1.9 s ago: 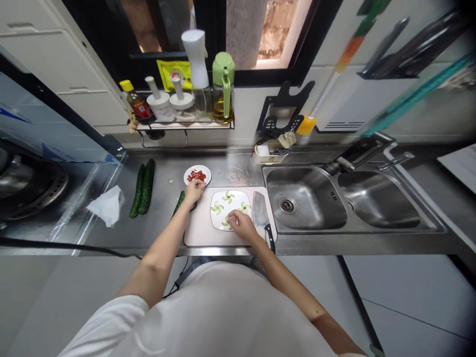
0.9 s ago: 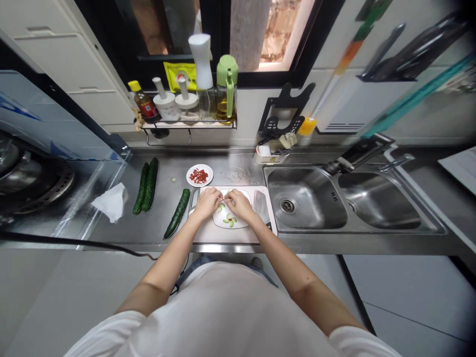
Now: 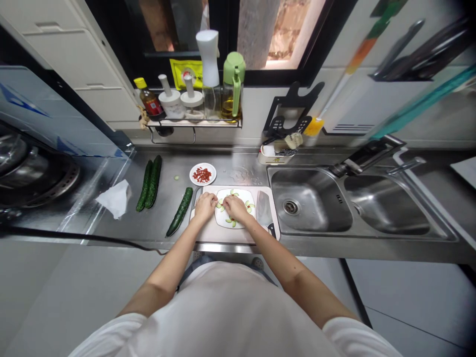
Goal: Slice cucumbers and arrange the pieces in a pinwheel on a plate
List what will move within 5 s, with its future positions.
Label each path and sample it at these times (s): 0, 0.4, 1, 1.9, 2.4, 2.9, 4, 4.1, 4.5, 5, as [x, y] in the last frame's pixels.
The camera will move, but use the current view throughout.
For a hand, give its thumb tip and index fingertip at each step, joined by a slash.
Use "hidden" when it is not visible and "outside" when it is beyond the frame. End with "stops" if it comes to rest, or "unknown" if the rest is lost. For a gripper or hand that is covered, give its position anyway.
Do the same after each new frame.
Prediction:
left hand: [216, 201]/[216, 200] [218, 202]/[218, 202] [219, 203]/[219, 202] [218, 203]/[219, 202] [217, 202]/[218, 201] [219, 203]/[219, 201] [209, 215]/[208, 211] [211, 216]/[210, 211] [217, 218]/[216, 212] [222, 216]/[217, 211]
right hand: [225, 203]/[224, 205] [224, 203]/[224, 205] [223, 203]/[224, 205] [225, 203]/[224, 204] [226, 201]/[225, 201] [223, 202]/[224, 204] [261, 214]/[260, 213] [258, 216]/[258, 215] [251, 219]/[254, 213] [253, 215]/[254, 210]

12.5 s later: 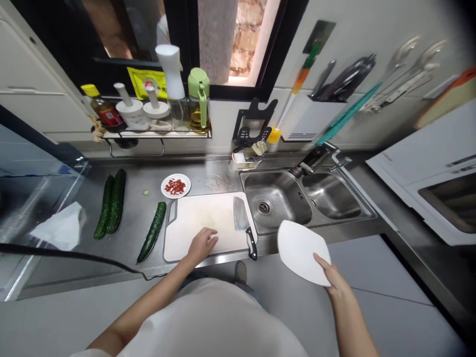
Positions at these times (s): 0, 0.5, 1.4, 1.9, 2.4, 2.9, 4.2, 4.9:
white square plate: [303, 253] [248, 211] [216, 185] [214, 182] stops
cucumber with a cut end: [153, 232] [153, 232] [153, 232] [153, 232] [153, 232] [153, 232] [153, 226] [167, 225]
left hand: [216, 237]/[217, 233] [234, 221]/[229, 216] [203, 195]/[199, 190] [201, 194]/[199, 188] [200, 194]/[198, 187] [199, 193]/[199, 187] [158, 216]/[151, 212] [176, 227]/[175, 216]
right hand: [310, 254]/[308, 251] [258, 210]/[259, 206] [225, 190]/[228, 186] [224, 188]/[226, 185] [224, 186]/[228, 182] [224, 186]/[229, 182] [244, 224]/[248, 219] [242, 225]/[248, 221]

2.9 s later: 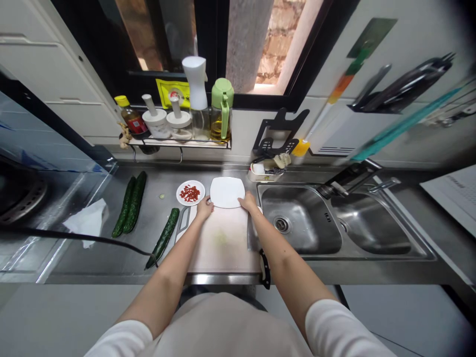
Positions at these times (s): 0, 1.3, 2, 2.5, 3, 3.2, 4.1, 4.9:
black-handled kitchen knife: [257, 246] [257, 238] [255, 237] [255, 239] [243, 235] [241, 235] [220, 231] [218, 231]
cucumber with a cut end: [165, 236] [165, 231] [178, 233] [189, 239] [185, 241] stops
left hand: [212, 203]/[212, 197] [170, 223]/[164, 218] [186, 237]/[186, 226] [198, 244]/[201, 234] [208, 239]/[212, 230] stops
right hand: [239, 198]/[245, 194] [257, 244]/[262, 238] [255, 245]/[262, 241] [256, 244]/[258, 240] [247, 245]/[246, 242] [245, 246]/[244, 242] [230, 246]/[227, 243] [228, 249]/[224, 244]

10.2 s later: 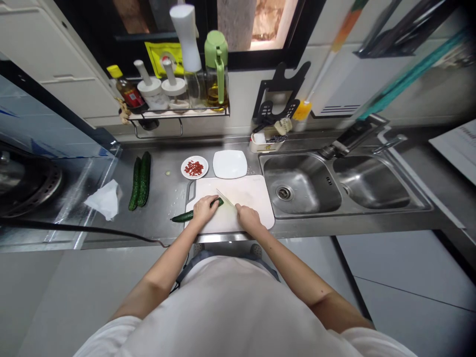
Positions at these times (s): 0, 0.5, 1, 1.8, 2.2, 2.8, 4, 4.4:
black-handled kitchen knife: [230, 201] [235, 202] [237, 206] [241, 206] [242, 207] [247, 198] [226, 199] [225, 199]
thin round cucumber slice: hidden [216, 192] [223, 200] [198, 183] [200, 182] stops
left hand: [218, 200]/[219, 197] [217, 192]/[217, 188] [228, 202]/[227, 199] [201, 187]/[200, 181] [204, 183]/[202, 178] [201, 187]/[199, 185] [219, 205]/[223, 201] [219, 205]/[223, 201]
right hand: [241, 212]/[237, 209] [245, 208]/[240, 202] [245, 207]/[239, 201] [254, 210]/[247, 205] [255, 211]/[248, 204] [255, 207]/[252, 205] [235, 209]/[233, 209] [235, 210]/[232, 209]

